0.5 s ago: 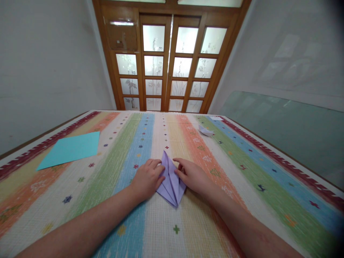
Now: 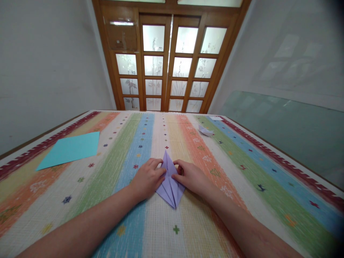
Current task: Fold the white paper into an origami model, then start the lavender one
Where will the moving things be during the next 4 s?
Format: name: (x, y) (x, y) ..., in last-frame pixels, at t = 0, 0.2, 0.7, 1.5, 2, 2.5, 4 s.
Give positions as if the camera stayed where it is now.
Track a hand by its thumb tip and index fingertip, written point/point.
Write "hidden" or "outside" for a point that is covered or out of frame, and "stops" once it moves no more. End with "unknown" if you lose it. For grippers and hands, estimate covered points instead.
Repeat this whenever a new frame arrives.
left hand: (164, 177)/(167, 173) (166, 178)/(167, 176) (168, 182)/(170, 180) (165, 182)/(170, 181) (165, 182)/(170, 181) (166, 182)/(170, 181) (171, 196)/(172, 180)
right hand: (174, 176)/(173, 168) (174, 177)/(173, 167) (176, 177)/(177, 175) (179, 178)/(178, 178) (179, 177)/(180, 178) (178, 174)/(180, 174) (174, 172)/(168, 167)

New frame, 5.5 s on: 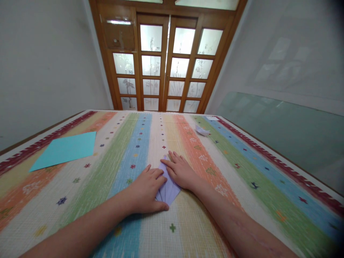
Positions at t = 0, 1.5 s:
left hand: (168, 211)/(169, 183) (159, 179)/(161, 173)
right hand: (168, 168)/(162, 160) (167, 175)/(162, 167)

